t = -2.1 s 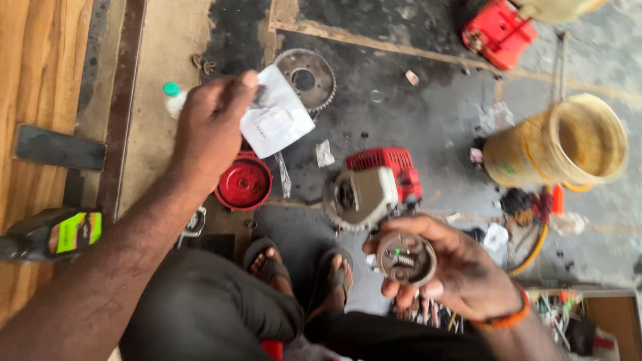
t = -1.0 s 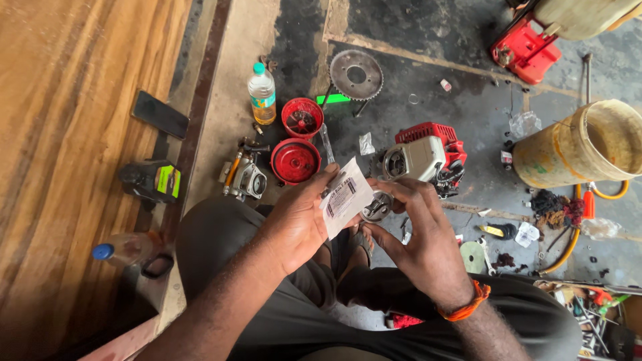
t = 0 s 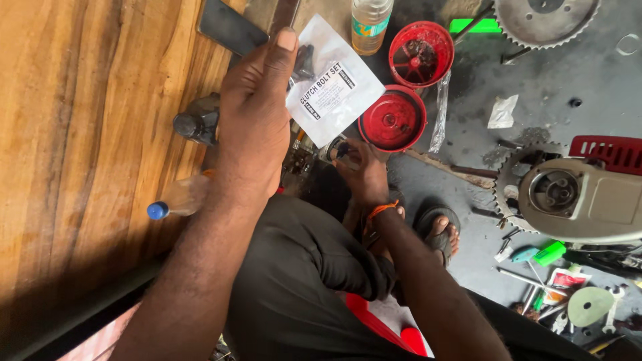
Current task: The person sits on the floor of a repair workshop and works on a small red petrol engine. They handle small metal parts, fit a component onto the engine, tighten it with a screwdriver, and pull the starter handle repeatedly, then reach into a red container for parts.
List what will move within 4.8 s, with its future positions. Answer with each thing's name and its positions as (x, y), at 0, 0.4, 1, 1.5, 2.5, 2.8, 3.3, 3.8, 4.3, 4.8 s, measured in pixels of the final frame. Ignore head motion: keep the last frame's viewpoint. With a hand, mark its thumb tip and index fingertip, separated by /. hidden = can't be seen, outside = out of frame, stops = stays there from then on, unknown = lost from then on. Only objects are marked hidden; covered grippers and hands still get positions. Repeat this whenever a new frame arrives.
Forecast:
round metal clutch assembly: (344, 152) (340, 155) (343, 152) (357, 161) (389, 181) (505, 272) (454, 300) (494, 306) hidden hidden
white clutch bolt set packet: (329, 80) (335, 80) (340, 80) (347, 80) (397, 98) (460, 147) (509, 330) (604, 344) outside (486, 266)
left hand: (284, 43)/(318, 54) (291, 40)/(325, 52) (298, 37)/(332, 51) (304, 39)/(329, 67) (368, 73)/(377, 68) (439, 146)/(470, 129) (479, 287)/(492, 285) (532, 283)/(534, 298) outside/(622, 350) (491, 263)/(492, 254)
right hand: (332, 159)/(347, 134) (326, 159)/(344, 138) (326, 156)/(343, 139) (326, 155)/(342, 142) (382, 180)/(384, 159) (495, 303)/(523, 254) outside/(584, 335) outside outside outside

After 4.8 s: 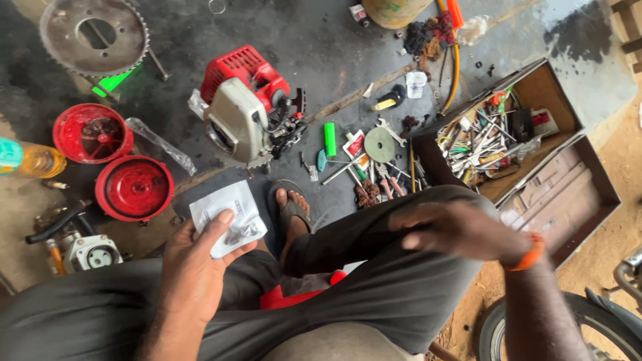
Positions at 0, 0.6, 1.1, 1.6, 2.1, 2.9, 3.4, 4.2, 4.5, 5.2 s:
white clutch bolt set packet: (229, 219) (226, 229) (261, 195) (276, 207) (267, 207) (290, 208) (302, 236) (390, 194) (348, 184) (313, 217)
thin green-handled cutting tool: hidden hidden hidden (342, 183) (321, 192) (327, 178) (310, 179) stops
left hand: (223, 216)/(227, 207) (222, 225)/(231, 219) (260, 189)/(264, 182) (278, 195)/(285, 184) (267, 195)/(272, 188) (287, 199)/(292, 193) (304, 210)/(286, 218) (387, 90)/(358, 82) (334, 191)/(330, 197) (314, 206)/(303, 216)
right hand: (417, 245)/(400, 226) (381, 142)/(378, 138) (402, 134)/(394, 137) (343, 202)/(335, 192) (295, 207)/(296, 195) (329, 183)/(324, 178) (302, 227)/(306, 222) (399, 193)/(398, 188) (366, 187)/(369, 185) (319, 188)/(305, 197)

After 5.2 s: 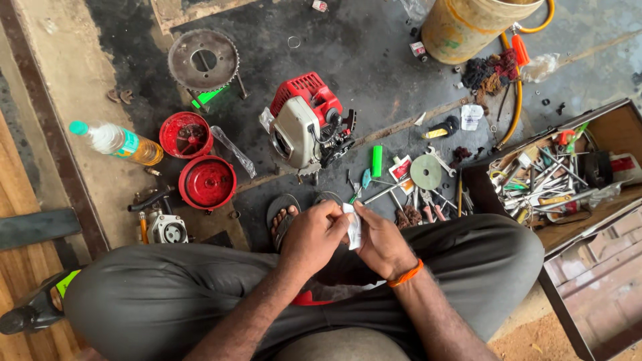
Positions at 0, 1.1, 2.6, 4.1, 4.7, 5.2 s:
dark clutch bolts and washers: hidden hidden hidden (344, 207) (353, 199) (362, 196)
left hand: (351, 215)/(340, 223) (333, 213)/(323, 220) (379, 208)/(379, 201) (339, 206)/(341, 201) (347, 203)/(352, 197) (314, 179)/(344, 187)
right hand: (359, 202)/(346, 209) (356, 206)/(344, 209) (401, 184)/(363, 192) (350, 213)/(353, 206) (359, 212)/(358, 196) (373, 201)/(368, 195)

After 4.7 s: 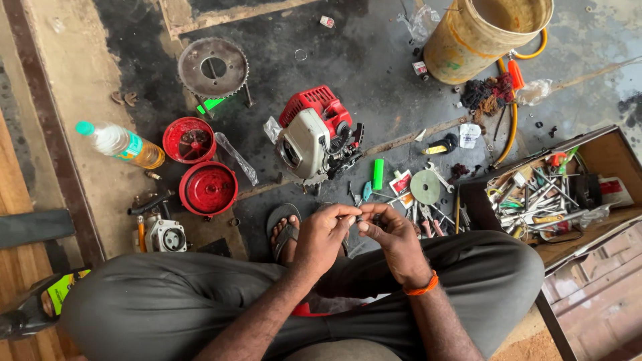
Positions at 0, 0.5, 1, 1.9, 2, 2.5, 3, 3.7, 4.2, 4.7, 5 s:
round metal clutch assembly: hidden (329, 228) (328, 227) (353, 230) (354, 234) (337, 225) (332, 220) hidden hidden (328, 228) (330, 229)
dark clutch bolts and washers: (358, 214) (366, 211) (345, 232) (357, 219) (358, 219) (378, 222) (367, 222) (357, 215) (355, 215) stops
left hand: (352, 217)/(357, 212) (321, 192)/(349, 201) (328, 212)/(345, 189) (347, 221)/(357, 208) (352, 225)/(357, 214) (331, 216)/(339, 212) (327, 212)/(334, 206) (365, 237)/(356, 230) (359, 237)/(354, 231) (333, 215)/(337, 217) (337, 217)/(339, 218)
right hand: (363, 227)/(362, 211) (377, 217)/(372, 210) (357, 235)/(352, 232) (368, 224)/(362, 221) (366, 225)/(364, 220) (385, 211)/(364, 208) (373, 223)/(358, 209) (372, 216)/(355, 205) (374, 214)/(352, 206) (365, 222)/(352, 215) (376, 214)/(359, 214)

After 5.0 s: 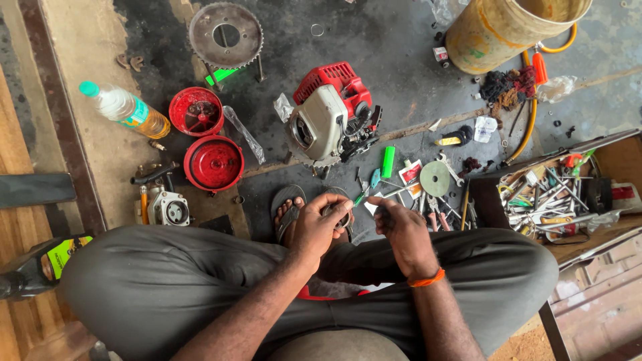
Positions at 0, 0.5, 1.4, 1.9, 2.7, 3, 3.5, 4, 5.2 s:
round metal clutch assembly: (340, 215) (341, 218) (343, 214) (343, 217) (352, 200) (355, 204) (345, 204) (340, 210) (351, 228)
dark clutch bolts and washers: (365, 208) (358, 210) (356, 206) (357, 209) (360, 205) (361, 209) (368, 206) (375, 202) (354, 218)
left hand: (349, 203)/(350, 204) (351, 208)/(352, 209) (348, 204)/(351, 204) (349, 206)/(353, 207) (348, 200)/(351, 186) (350, 203)/(354, 190) (343, 197)/(348, 189) (339, 203)/(337, 194) (350, 223)/(354, 211)
right hand: (389, 203)/(370, 202) (370, 216)/(366, 209) (362, 213)/(362, 198) (365, 212)/(359, 201) (372, 213)/(366, 206) (364, 215)/(369, 210) (388, 205)/(379, 195) (384, 205)/(374, 200) (371, 215)/(358, 215)

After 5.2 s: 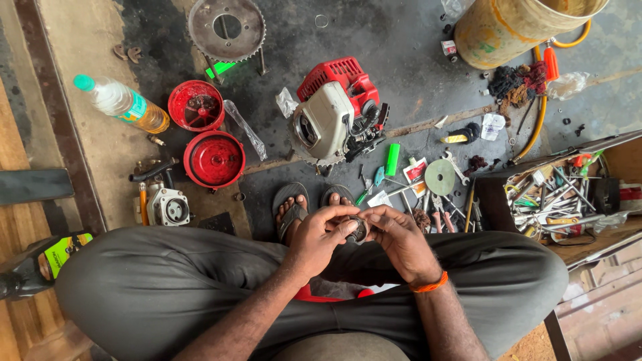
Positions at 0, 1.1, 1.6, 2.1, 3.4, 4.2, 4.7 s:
round metal clutch assembly: (355, 229) (350, 213) (350, 211) (352, 210) (349, 207) (237, 134) (239, 128)
small red and grey petrol engine: (337, 109) (337, 109) (337, 109) (337, 109) (337, 109) (338, 108) (348, 95)
dark clutch bolts and washers: (358, 219) (347, 208) (348, 206) (349, 207) (346, 203) (231, 131) (234, 125)
left hand: (354, 224)/(358, 211) (350, 216)/(348, 201) (351, 215)/(347, 198) (353, 216)/(350, 197) (351, 213)/(348, 195) (240, 128)/(230, 116) (243, 128)/(232, 118)
right hand: (376, 216)/(362, 216) (358, 220)/(352, 216) (362, 217)/(356, 210) (363, 216)/(354, 211) (359, 219)/(355, 212) (350, 137)/(381, 115) (381, 117)/(388, 110)

